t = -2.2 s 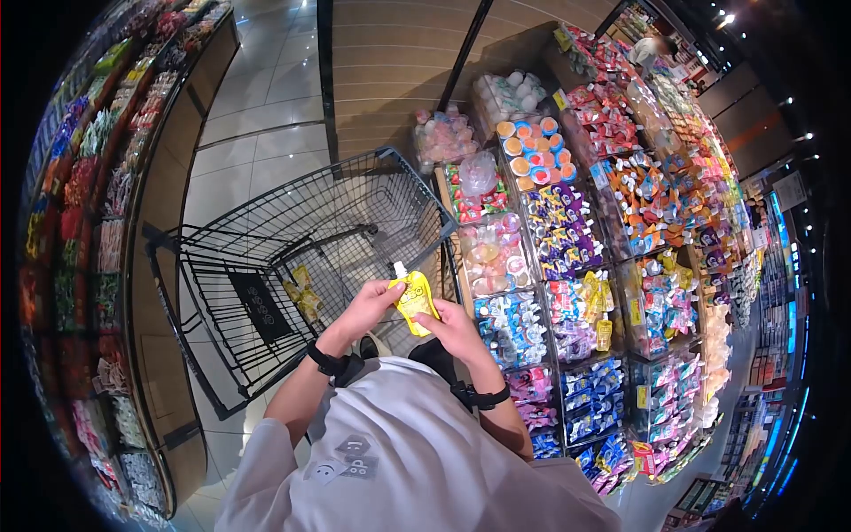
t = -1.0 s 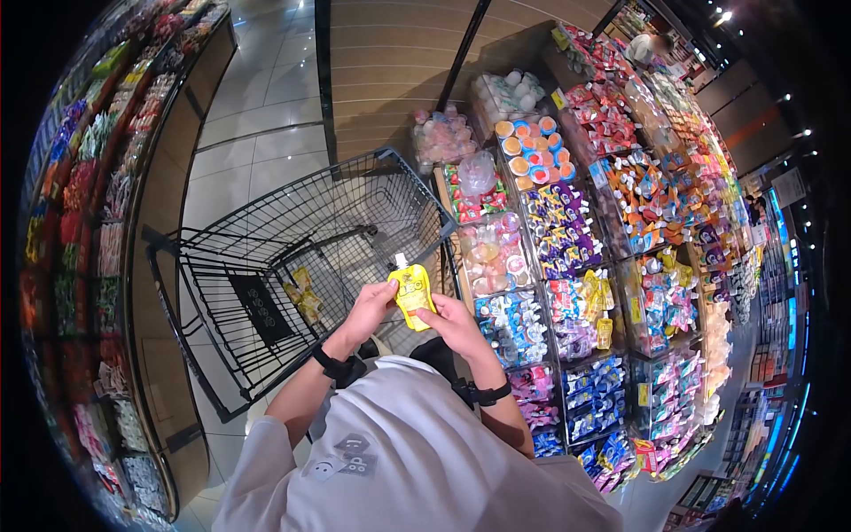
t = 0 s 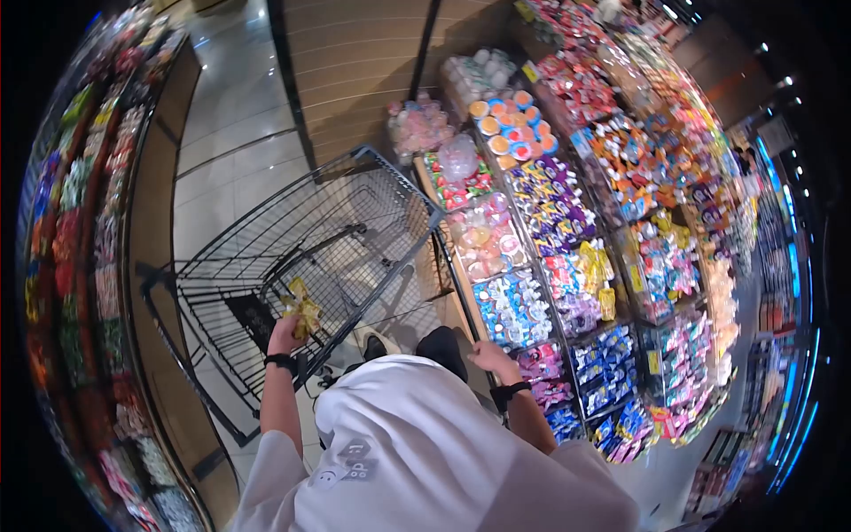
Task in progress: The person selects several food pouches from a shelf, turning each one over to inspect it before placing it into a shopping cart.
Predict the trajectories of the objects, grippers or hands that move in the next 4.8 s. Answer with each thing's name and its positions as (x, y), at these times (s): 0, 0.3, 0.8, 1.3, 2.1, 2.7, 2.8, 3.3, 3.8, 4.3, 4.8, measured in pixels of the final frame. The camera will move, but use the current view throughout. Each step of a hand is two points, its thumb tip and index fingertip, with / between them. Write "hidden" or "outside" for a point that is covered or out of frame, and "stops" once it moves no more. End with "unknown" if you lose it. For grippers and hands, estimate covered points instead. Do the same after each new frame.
yellow spouted pouch: (606, 302) (606, 302) (606, 302) (606, 302) (603, 299) (593, 305) (553, 309) (419, 300) (415, 317) stops
left hand: (307, 334)/(301, 316) (282, 310)/(293, 313) (330, 302)/(330, 308) (334, 310)/(328, 314) (332, 312)/(330, 311) (344, 307)/(342, 301) (354, 302)/(351, 295) (401, 295)/(419, 284) (408, 300)/(427, 292) (420, 300)/(432, 296) (424, 305)/(428, 306)
right hand: (467, 355)/(475, 347) (467, 398)/(468, 403) (520, 356)/(518, 360) (609, 311)/(614, 305) (609, 303)/(614, 304) (587, 314)/(597, 310) (558, 317)/(560, 315) (427, 325)/(427, 307) (417, 347)/(413, 339) stops

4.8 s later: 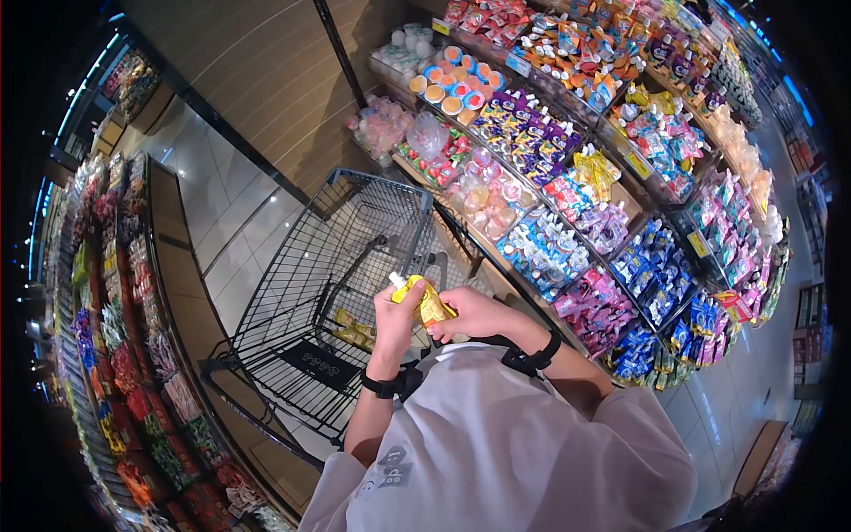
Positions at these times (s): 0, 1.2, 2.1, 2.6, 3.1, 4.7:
yellow spouted pouch: (425, 302) (417, 285) (420, 284) (416, 290) (412, 300) (327, 333)
left hand: (421, 284)/(428, 283) (393, 272)/(415, 274) (398, 274)/(413, 275) (402, 276)/(412, 280) (398, 279)/(405, 281) (337, 333)/(329, 325)
right hand: (431, 330)/(433, 322) (425, 311)/(423, 305) (426, 308)/(424, 304) (425, 316)/(424, 311) (422, 320)/(422, 317) (470, 283)/(465, 279)

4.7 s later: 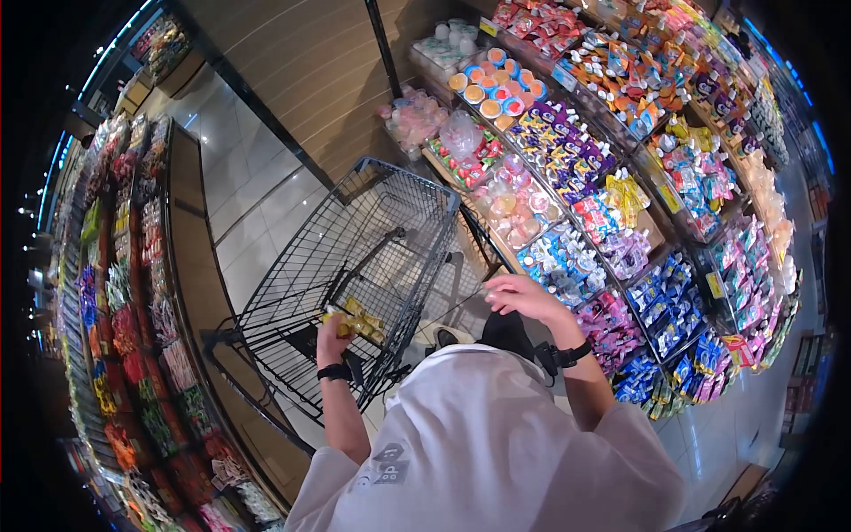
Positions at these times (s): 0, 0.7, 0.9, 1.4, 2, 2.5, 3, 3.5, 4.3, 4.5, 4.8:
yellow spouted pouch: hidden hidden hidden hidden (623, 193) (626, 195) (619, 218) (491, 269) (458, 308) stops
left hand: (347, 324)/(340, 315) (338, 320)/(343, 321) (366, 310)/(370, 312) (393, 309)/(391, 318) (390, 310)/(389, 317) (389, 310)/(388, 312) (412, 272)/(407, 260) (486, 272)/(493, 259) (457, 290)/(463, 288) (459, 291)/(465, 292) (460, 286)/(468, 296)
right hand: (492, 296)/(487, 290) (517, 293)/(511, 290) (534, 283)/(530, 282) (622, 233)/(629, 225) (622, 217)/(632, 195) (625, 211)/(644, 190) (612, 260)/(624, 223) (531, 319)/(511, 271) (474, 295)/(476, 296) stops

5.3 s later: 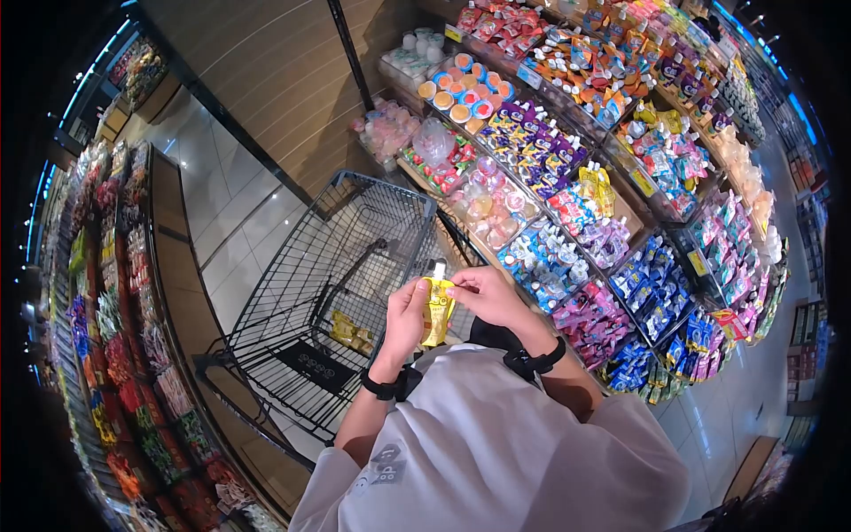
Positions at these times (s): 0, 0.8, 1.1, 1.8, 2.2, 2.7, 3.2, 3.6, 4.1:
yellow spouted pouch: (436, 309) (430, 307) (430, 309) (373, 298) (339, 339) hidden hidden hidden hidden
left hand: (423, 281)/(440, 291) (417, 276)/(435, 285) (427, 283)/(435, 293) (368, 281)/(376, 278) (334, 335)/(337, 328) (306, 335)/(312, 340) (370, 310)/(372, 320) (382, 305)/(384, 321) (380, 310)/(382, 321)
right hand: (449, 292)/(450, 293) (444, 289)/(452, 298) (439, 292)/(447, 298) (448, 287)/(447, 289) (471, 281)/(469, 284) (471, 284)/(469, 285) (526, 253)/(526, 252) (602, 213)/(612, 204) (603, 203)/(616, 192)

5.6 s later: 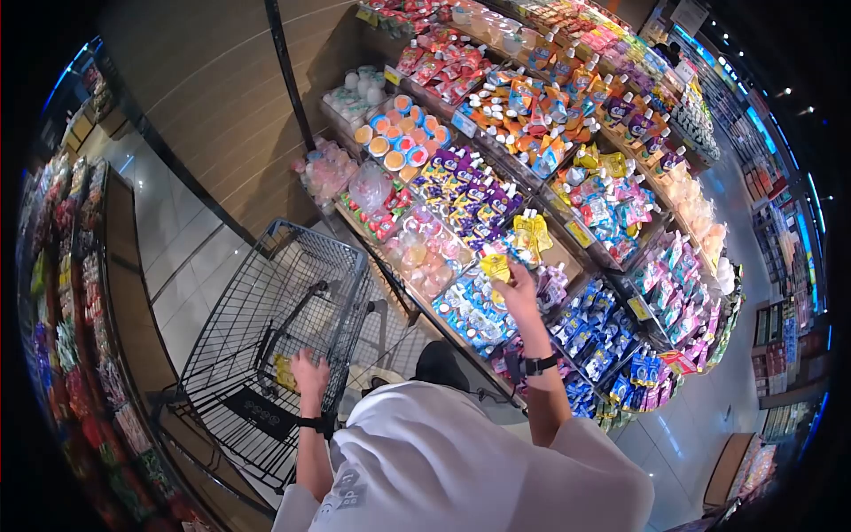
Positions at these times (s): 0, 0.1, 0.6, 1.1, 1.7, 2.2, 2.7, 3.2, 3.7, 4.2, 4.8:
yellow spouted pouch: (496, 269) (471, 286) (351, 353) (346, 359) (344, 363) (341, 365) (348, 365) (360, 352) (359, 354) (350, 351) (349, 347)
left hand: (319, 359)/(309, 351) (333, 350)/(323, 338) (351, 343)/(368, 325) (341, 349)/(354, 341) (338, 351)/(344, 343) (332, 345)/(337, 343) (336, 345)/(345, 341) (339, 349)/(355, 351) (336, 346)/(352, 347) (327, 341)/(343, 349) (340, 353)/(344, 356)
right hand: (495, 283)/(501, 267) (467, 300)/(473, 280) (362, 370)/(351, 342) (351, 373)/(352, 371) (348, 378)/(350, 374) (346, 380)/(347, 377) (352, 374)/(352, 374) (366, 363)/(364, 363) stops

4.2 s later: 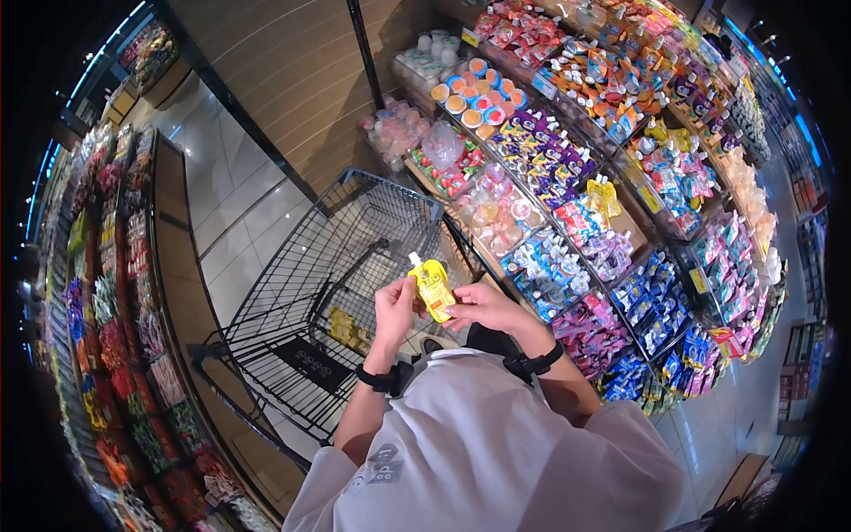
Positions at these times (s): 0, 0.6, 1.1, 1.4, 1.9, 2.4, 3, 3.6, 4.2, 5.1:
yellow spouted pouch: (433, 289) (432, 284) (429, 286) (427, 286) (431, 288) (361, 280) (324, 339) hidden hidden hidden
left hand: (410, 278)/(424, 288) (423, 290)/(425, 294) (419, 289)/(422, 294) (416, 290)/(416, 298) (422, 295)/(418, 296) (359, 291)/(353, 282) (327, 346)/(327, 343) (342, 320)/(348, 325) (379, 318)/(378, 324) (376, 323)/(374, 325)
right hand: (448, 310)/(442, 309) (447, 306)/(440, 305) (444, 307)/(439, 306) (443, 307)/(442, 308) (447, 310)/(451, 303) (436, 303)/(436, 294) (469, 299)/(466, 292) (511, 273)/(512, 267) (600, 207)/(612, 204) (601, 190)/(614, 184)

